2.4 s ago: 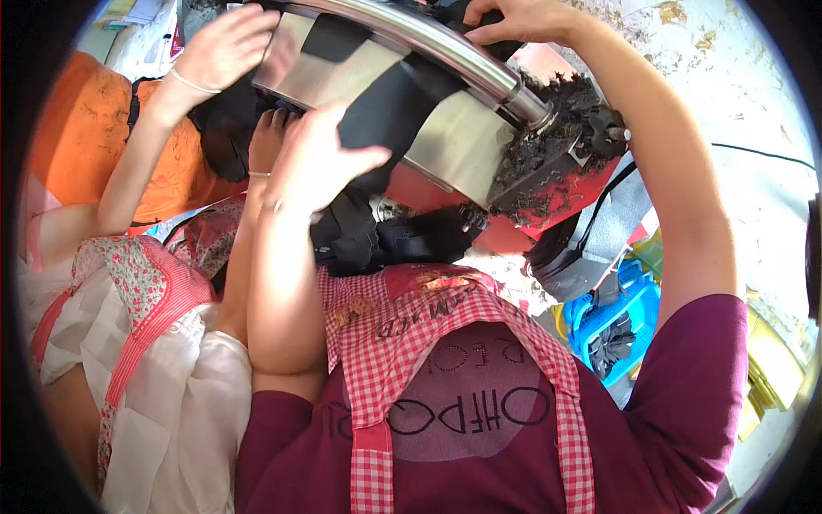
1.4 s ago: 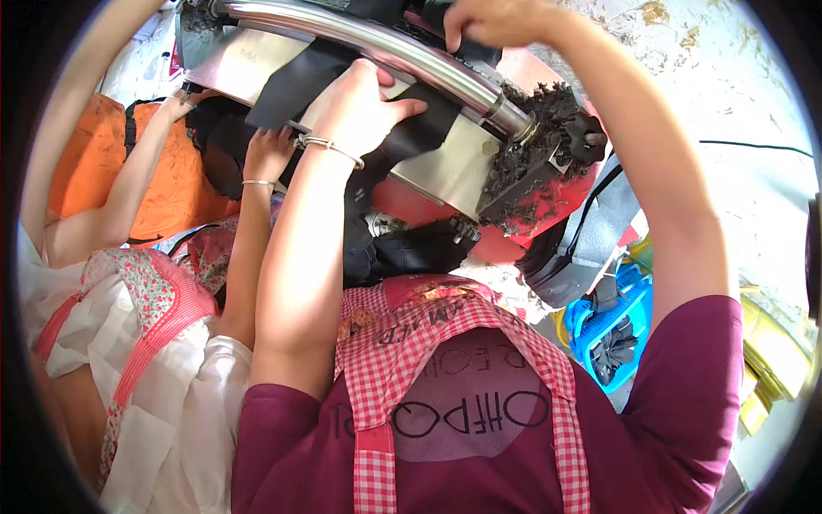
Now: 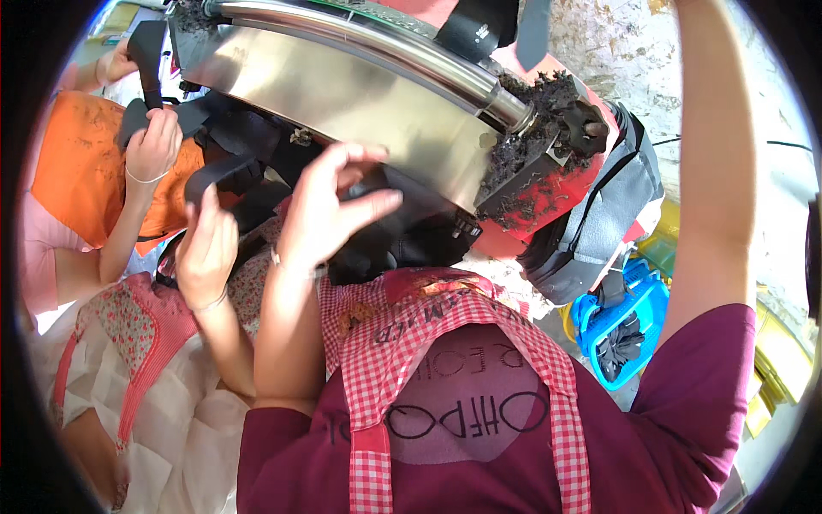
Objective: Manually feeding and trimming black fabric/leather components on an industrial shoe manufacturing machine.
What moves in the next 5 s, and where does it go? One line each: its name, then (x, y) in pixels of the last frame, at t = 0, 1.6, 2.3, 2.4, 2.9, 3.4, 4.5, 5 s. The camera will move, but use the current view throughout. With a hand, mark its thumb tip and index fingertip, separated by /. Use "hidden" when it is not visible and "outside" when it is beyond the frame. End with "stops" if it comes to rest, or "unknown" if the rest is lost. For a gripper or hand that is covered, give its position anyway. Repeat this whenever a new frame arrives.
small stack of black fabric pieces: (482, 23) (470, 23) (469, 14) (468, 8) (479, 14) (466, 13) outside outside
black fabric piece: hidden hidden (388, 186) (385, 152) (383, 109) hidden hidden hidden
black fabric piece: hidden hidden hidden hidden hidden (399, 208) (393, 121) hidden
left hand: (392, 199)/(386, 160) (376, 210)/(362, 192) (382, 192)/(379, 160) (377, 157)/(363, 127) (414, 240)/(406, 218) (375, 208)/(363, 205) (357, 129)/(324, 99) unknown
right hand: outside (467, 16)/(487, 14) outside outside outside outside outside unknown

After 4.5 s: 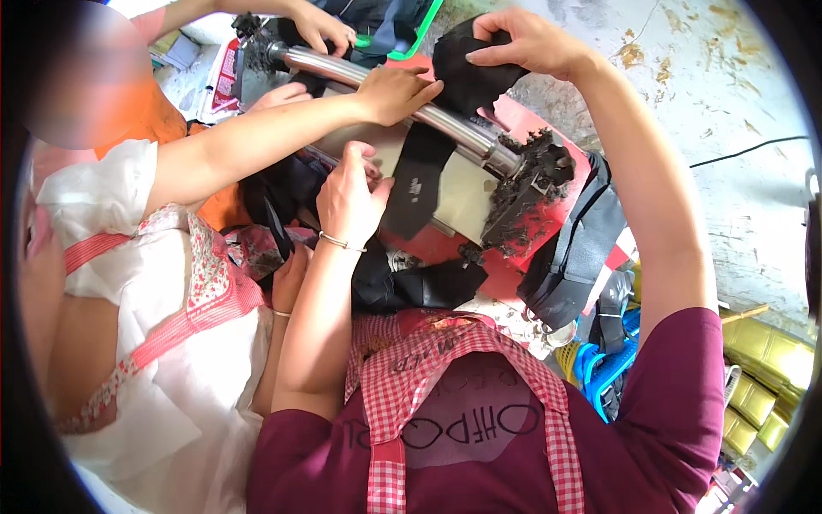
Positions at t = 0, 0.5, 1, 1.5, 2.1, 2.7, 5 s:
small stack of black fabric pieces: (473, 67) (441, 48) (610, 199) (706, 161) (590, 230) hidden hidden
left hand: (391, 182)/(369, 154) (423, 119)/outside (489, 265)/(524, 108) (642, 102)/(668, 95) (558, 225)/(607, 220) (422, 296)/(420, 275) (415, 251)/(405, 241)
right hand: (475, 61)/(485, 55) (572, 105)/(580, 80) unknown

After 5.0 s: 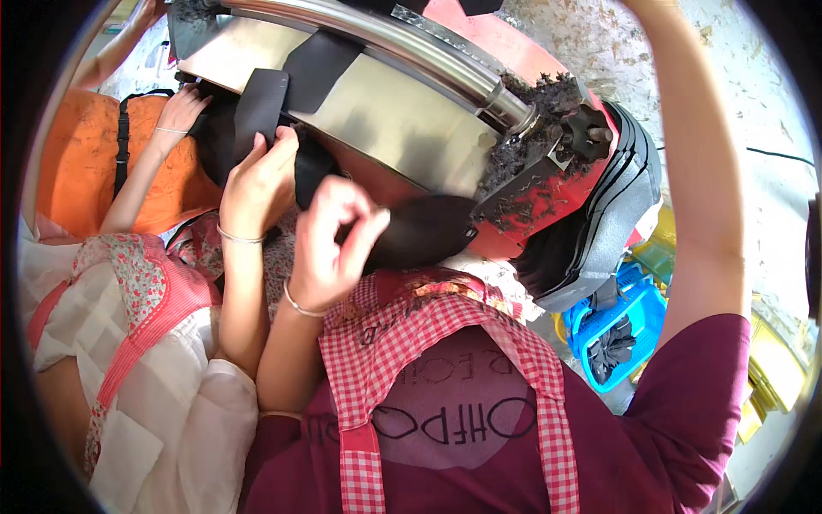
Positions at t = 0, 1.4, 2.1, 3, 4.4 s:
small stack of black fabric pieces: hidden (479, 18) (470, 34) hidden (496, 21)
black fabric piece: hidden (337, 208) (393, 130) hidden hidden
left hand: (380, 211)/(367, 201) (348, 213)/(360, 193) (381, 142)/(346, 107) (399, 245)/(403, 219) (376, 167)/(361, 138)
right hand: outside outside (454, 33)/(459, 29) unknown

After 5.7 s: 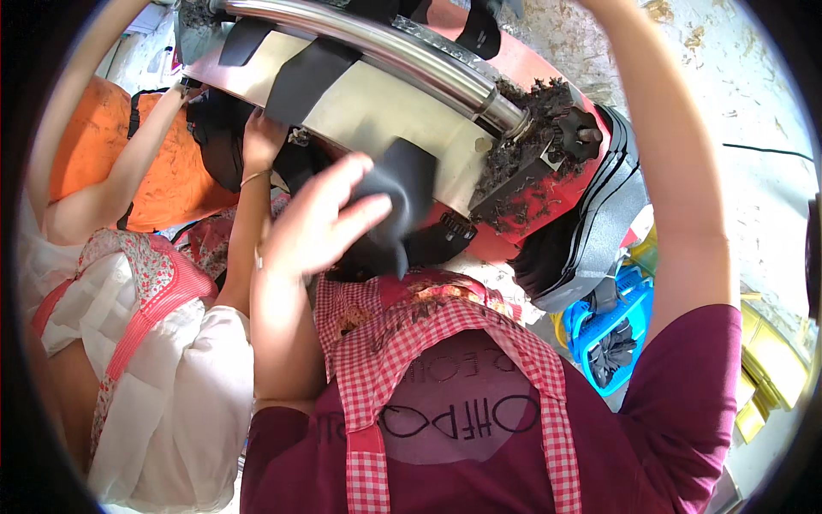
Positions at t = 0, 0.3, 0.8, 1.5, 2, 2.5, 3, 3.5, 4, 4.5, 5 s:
small stack of black fabric pieces: (478, 26) (454, 43) (434, 35) (455, 40) (460, 36) (459, 42) (458, 46) (363, 78) (564, 322) (697, 283) (693, 275)
black fabric piece: (396, 199) (391, 124) (426, 116) hidden hidden hidden hidden hidden hidden hidden hidden
black fabric piece: hidden hidden hidden (390, 144) (410, 130) hidden hidden hidden hidden hidden hidden
black fabric piece: hidden hidden hidden hidden hidden (456, 266) (395, 134) (435, 174) hidden hidden hidden
left hand: (384, 207)/(376, 183) (384, 139)/(358, 114) (411, 249)/(418, 229) (395, 146)/(364, 109) (438, 242)/(429, 212) (360, 179)/(356, 165) (391, 156)/(355, 107) (383, 133)/(286, 54) (492, 194)/(478, 37) (610, 272)/(651, 225) (625, 279)/(653, 250)
right hand: outside (446, 49)/(447, 47) outside (444, 52)/(439, 54) outside unknown

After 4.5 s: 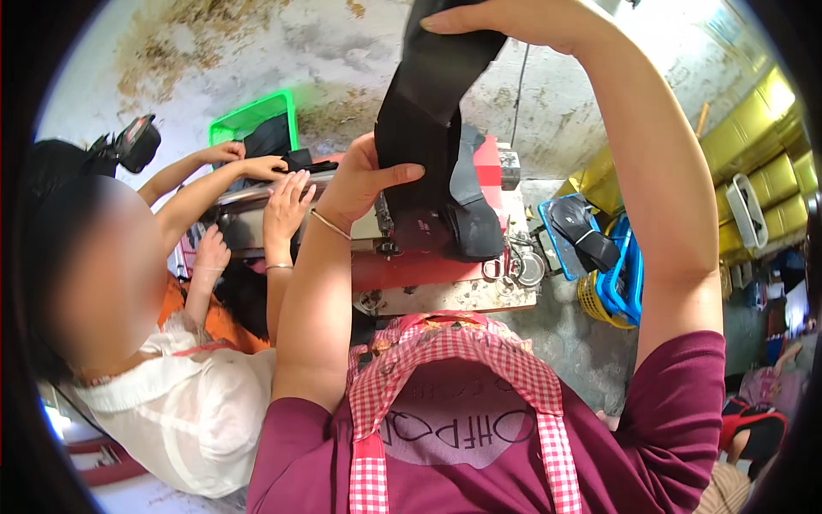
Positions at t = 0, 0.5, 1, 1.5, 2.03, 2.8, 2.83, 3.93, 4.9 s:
thick stack of black fabric pieces: (470, 193) (470, 193) (470, 193) (470, 193) (470, 193) (470, 193) (470, 193) (470, 193) (469, 213)
small stack of black fabric pieces: (426, 122) (497, 129) (536, 119) (512, 173) (458, 126) (454, 199) (457, 202) hidden hidden
white rubber band: hidden hidden hidden hidden hidden hidden hidden (503, 341) (505, 269)
left hand: (417, 176)/(421, 140) (453, 177)/(466, 152) (484, 148)/(495, 140) (474, 176)/(465, 151) (431, 198)/(392, 176) (453, 147)/(454, 148) (452, 154)/(448, 154) (458, 247)/(425, 250) (477, 287)/(456, 270)
right hand: (431, 26)/(439, 24) (561, 52)/(560, 12) (608, 65)/(606, 55) (516, 126)/(511, 113) (458, 55)/(453, 51) (499, 250)/(497, 237) (503, 258)/(503, 244) (507, 346)/(493, 340) (481, 260)/(464, 272)

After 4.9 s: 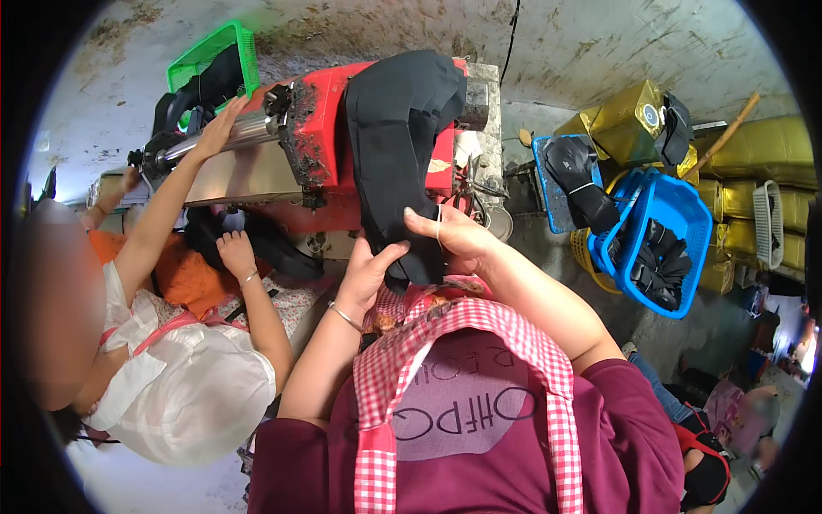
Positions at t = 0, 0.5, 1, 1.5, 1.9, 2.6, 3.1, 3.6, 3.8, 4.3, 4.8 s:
thick stack of black fabric pieces: (398, 154) (395, 162) (413, 200) (698, 209) (715, 126) (679, 132) stops
bundle of black pieces with logo: (581, 184) (581, 184) (581, 184) (581, 184) (581, 184) (581, 184) (573, 196) (436, 295) (388, 363) (355, 368) (351, 325)
white rubber band: (439, 225) (390, 253) (415, 197) hidden hidden hidden hidden hidden hidden hidden hidden
white rubber band: (582, 189) (582, 189) (582, 189) (582, 189) (582, 189) (582, 189) (568, 194) (448, 278) (429, 274) hidden hidden
left hand: (403, 241)/(388, 212) (369, 297)/(357, 265) (389, 179)/(390, 167) (482, 238)/(489, 217) (543, 246)/(541, 231) (554, 206)/(549, 211) (570, 200)/(564, 198) (424, 325)/(436, 296) (375, 401)/(386, 358) (351, 404)/(370, 353) (347, 366)/(368, 303)
right hand: (405, 216)/(394, 219) (390, 215)/(389, 207) (423, 279)/(421, 258) (713, 195)/(699, 190) (720, 125)/(713, 125) (622, 181)/(629, 175) (584, 206)/(582, 195) (503, 271)/(502, 285) (469, 225)/(482, 244) (369, 288)/(355, 270) (371, 309)/(353, 270)

